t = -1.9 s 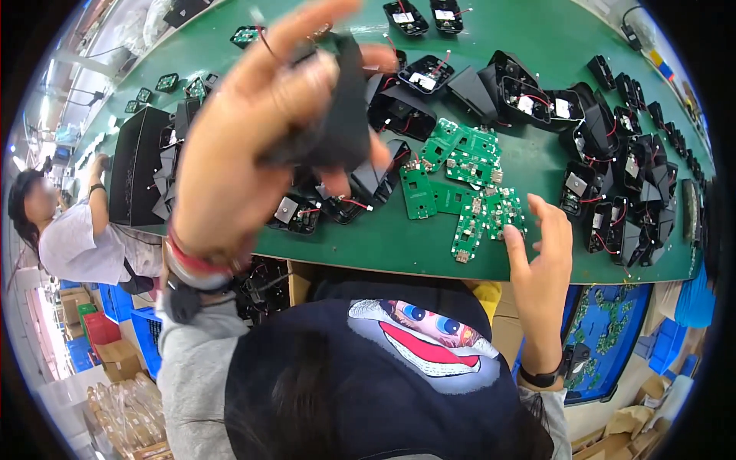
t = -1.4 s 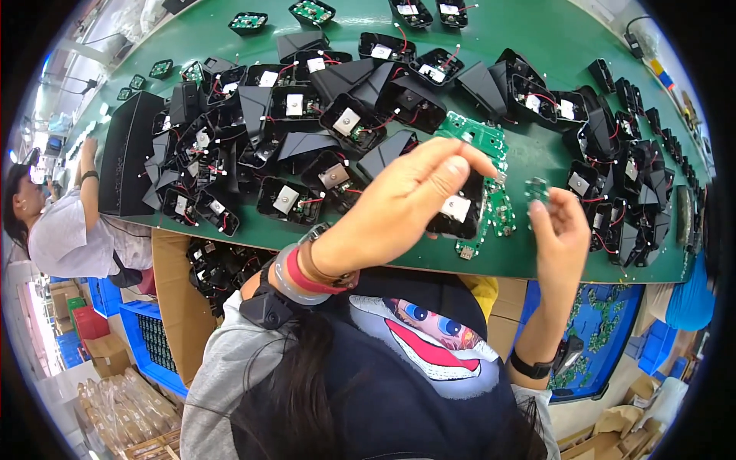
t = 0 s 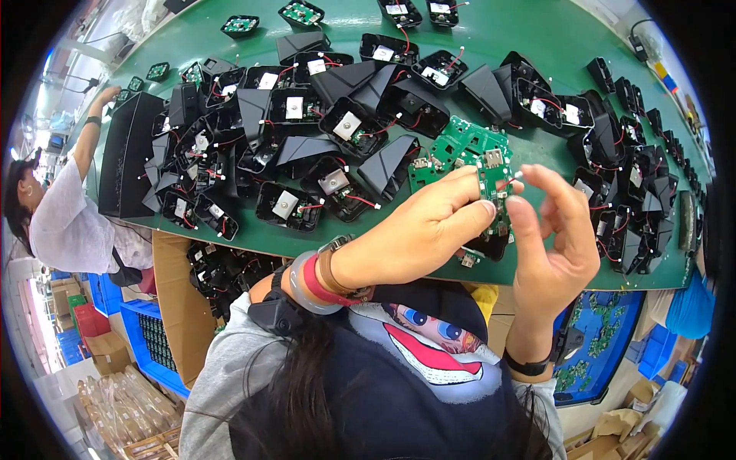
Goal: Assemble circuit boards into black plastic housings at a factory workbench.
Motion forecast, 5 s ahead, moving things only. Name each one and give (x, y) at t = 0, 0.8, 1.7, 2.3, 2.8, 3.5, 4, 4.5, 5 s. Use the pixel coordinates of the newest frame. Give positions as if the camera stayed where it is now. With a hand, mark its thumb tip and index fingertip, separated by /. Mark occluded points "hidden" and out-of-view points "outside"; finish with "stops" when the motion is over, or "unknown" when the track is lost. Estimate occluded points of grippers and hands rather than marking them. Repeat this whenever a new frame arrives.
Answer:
black plastic housing: (489, 230) (478, 228) hidden hidden (490, 228) (491, 200) (490, 190) (489, 184) (306, 18)
green circuit board: (495, 184) (502, 205) (504, 206) (507, 204) (516, 216) (502, 190) (494, 189) (494, 184) (305, 14)
left hand: (487, 208)/(512, 188) (494, 246)/(513, 204) (491, 235)/(489, 210) (493, 239)/(486, 219) (496, 253)/(507, 219) (497, 223)/(504, 129) (488, 209)/(513, 144) (480, 212)/(500, 132) outside
right hand: (517, 197)/(532, 176) (521, 219)/(535, 191) (526, 215)/(530, 173) (526, 214)/(529, 158) (521, 229)/(529, 184) (513, 180)/(519, 161) (502, 184)/(517, 148) (494, 217)/(488, 164) (509, 259)/(504, 238)

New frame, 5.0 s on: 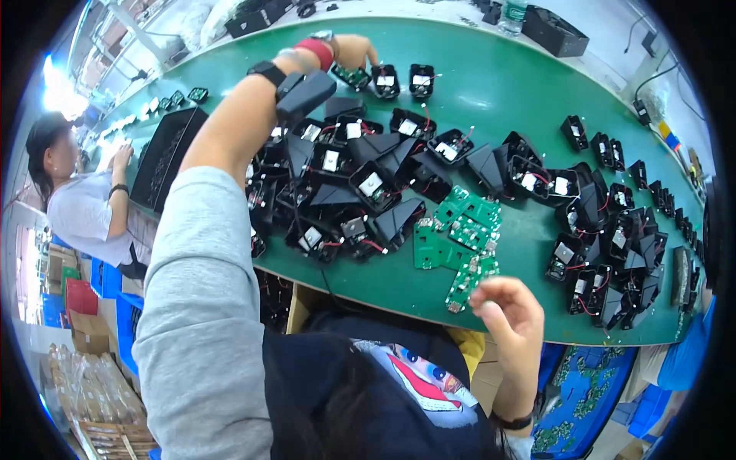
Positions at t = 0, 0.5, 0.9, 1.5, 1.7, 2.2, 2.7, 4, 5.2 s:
black plastic housing: (385, 80) (406, 87) (405, 86) (436, 200) (449, 229) (453, 254) (445, 249) (447, 255) (443, 267)
green circuit board: (463, 287) (463, 287) (463, 287) (463, 287) (483, 279) (497, 248) (486, 253) (494, 261) (471, 233)
left hand: (356, 60)/(379, 62) (393, 86)/(411, 75) (392, 89)/(396, 65) (415, 188)/(436, 184) (445, 229)/(458, 187) (482, 256)/(496, 250) (476, 262)/(481, 249) (477, 264)/(478, 247) (456, 248)/(477, 249)
right hand: (489, 306)/(487, 289) (515, 300)/(515, 293) (497, 287)/(509, 255) (466, 294)/(494, 262) (476, 291)/(494, 254) (518, 254)/(536, 246) (507, 247)/(515, 238) (516, 258)/(523, 251) (475, 248)/(482, 239)

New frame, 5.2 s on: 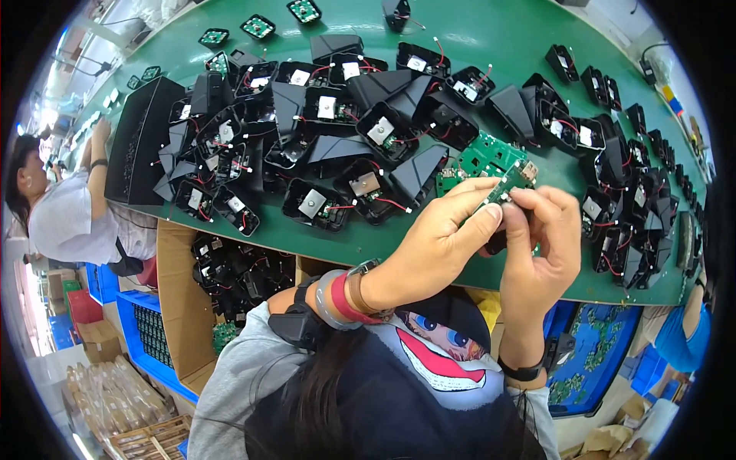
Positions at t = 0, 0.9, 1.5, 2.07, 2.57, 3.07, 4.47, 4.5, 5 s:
black plastic housing: (497, 233) (491, 239) (499, 242) (483, 228) (494, 226) (477, 223) (498, 208) stops
green circuit board: (509, 187) (502, 199) (511, 205) (507, 194) (511, 198) (506, 204) (501, 210) stops
left hand: (495, 206)/(514, 205) (496, 209)/(496, 208) (502, 224)/(494, 214) (493, 225)/(500, 193) (489, 223)/(495, 210) (485, 218)/(487, 215) (513, 226)/(515, 183) (511, 224)/(514, 182) (503, 227)/(513, 186)
right hand: (515, 205)/(522, 194) (513, 217)/(517, 207) (519, 227)/(548, 211) (518, 207)/(554, 184) (519, 206)/(555, 178) (508, 214)/(516, 189) (505, 179)/(521, 154) (508, 180)/(521, 155) (508, 228)/(517, 180)

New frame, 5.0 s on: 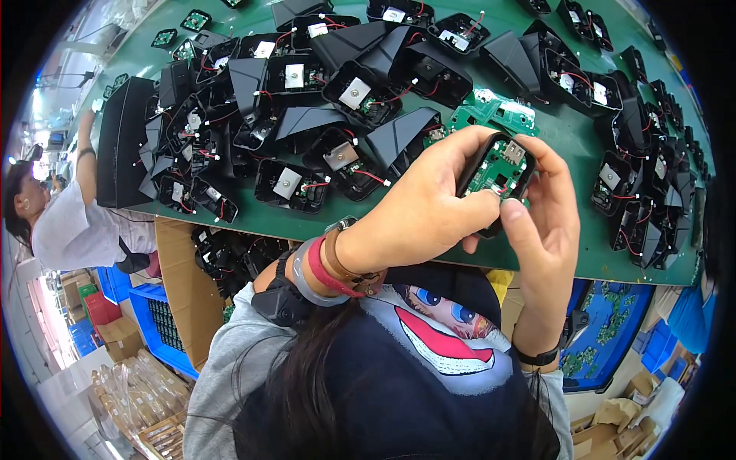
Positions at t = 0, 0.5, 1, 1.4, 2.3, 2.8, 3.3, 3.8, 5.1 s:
black plastic housing: (497, 182) (513, 190) (504, 185) outside outside stops
black plastic housing: hidden hidden hidden outside outside outside (485, 108) (494, 220) (506, 195)
green circuit board: (499, 175) (514, 184) (504, 179) outside outside stops
green circuit board: hidden hidden hidden (511, 186) (520, 182) (534, 202) (534, 202) (552, 218) (535, 177)
left hand: (505, 200)/(517, 148) (506, 211)/(527, 138) (500, 194)/(508, 136) outside outside outside outside/(498, 6) (521, 160)/(534, 182) (519, 182)/(540, 175)
right hand: (512, 201)/(522, 141) (520, 214)/(545, 154) (520, 212)/(522, 143) (530, 205)/(526, 185) (529, 201)/(528, 194) (556, 238)/(555, 231) (576, 218)/(579, 197) (546, 228)/(554, 202) (535, 194)/(545, 164)

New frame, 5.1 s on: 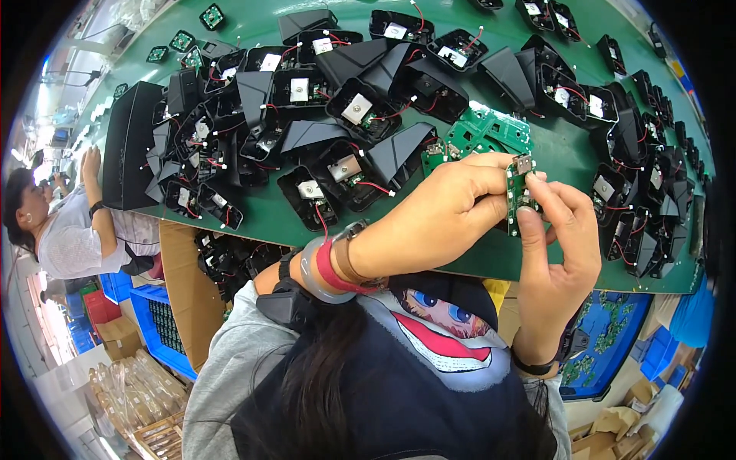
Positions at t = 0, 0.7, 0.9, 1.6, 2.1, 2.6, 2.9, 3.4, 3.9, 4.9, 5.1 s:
black plastic housing: (497, 209) (502, 197) (507, 220) (516, 195) (497, 195) (507, 203) (512, 205) (501, 203) (506, 204) (499, 191) (487, 195)
green circuit board: (521, 193) (519, 206) (525, 225) (520, 213) (513, 194) (519, 222) (520, 221) (520, 220) (526, 209) (532, 192) (514, 180)
left hand: (508, 197)/(529, 190) (520, 240)/(526, 153) (523, 254)/(544, 171) (524, 210)/(532, 154) (519, 241)/(524, 148) (515, 242)/(529, 156) (511, 236)/(523, 149) (524, 260)/(521, 165) (521, 249)/(540, 157) (497, 210)/(524, 153) (487, 199)/(504, 142)
right hand: (523, 209)/(532, 181) (545, 208)/(549, 205) (542, 204)/(544, 198) (545, 209)/(545, 199) (540, 204)/(542, 194) (534, 216)/(551, 195) (540, 211)/(561, 195) (534, 213)/(534, 200) (536, 220)/(531, 223) (567, 197)/(551, 196) (543, 180)/(541, 177)

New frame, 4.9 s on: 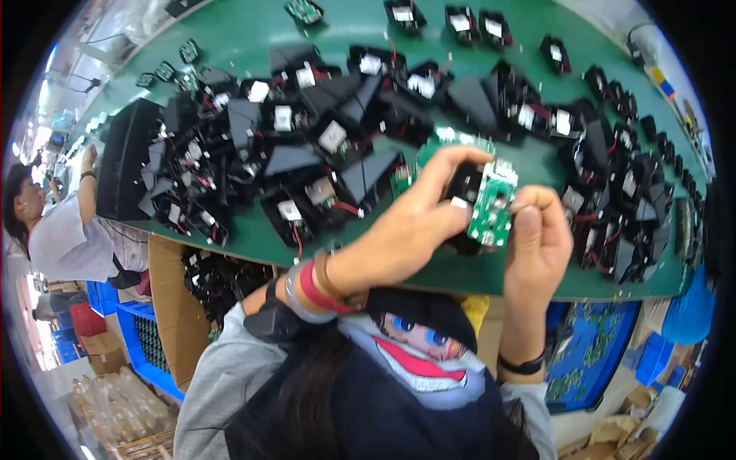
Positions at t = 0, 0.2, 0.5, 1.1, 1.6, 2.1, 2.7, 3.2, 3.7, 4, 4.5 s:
black plastic housing: (467, 207) (455, 212) (448, 235) hidden hidden hidden (455, 250) (460, 213) (458, 217) (452, 221) (460, 201)
green circuit board: (493, 204) (475, 193) (445, 199) (457, 200) (457, 188) (461, 193) (477, 214) (465, 212) (467, 218) (454, 215) (461, 196)
left hand: (463, 224)/(488, 169) (453, 214)/(470, 161) (459, 222)/(472, 178) (449, 226)/(467, 184) (441, 224)/(452, 176) (443, 229)/(458, 183) (472, 252)/(473, 203) (463, 240)/(481, 179) (463, 239)/(475, 184) (452, 230)/(468, 189) (462, 207)/(475, 152)
right hand: (530, 206)/(516, 208) (504, 192)/(504, 190) (477, 185)/(484, 178) (466, 208)/(470, 201) (456, 209)/(462, 200) (462, 217)/(471, 201) (494, 209)/(494, 196) (479, 209)/(488, 184) (475, 223)/(487, 197) (464, 212)/(477, 186) (456, 209)/(468, 164)

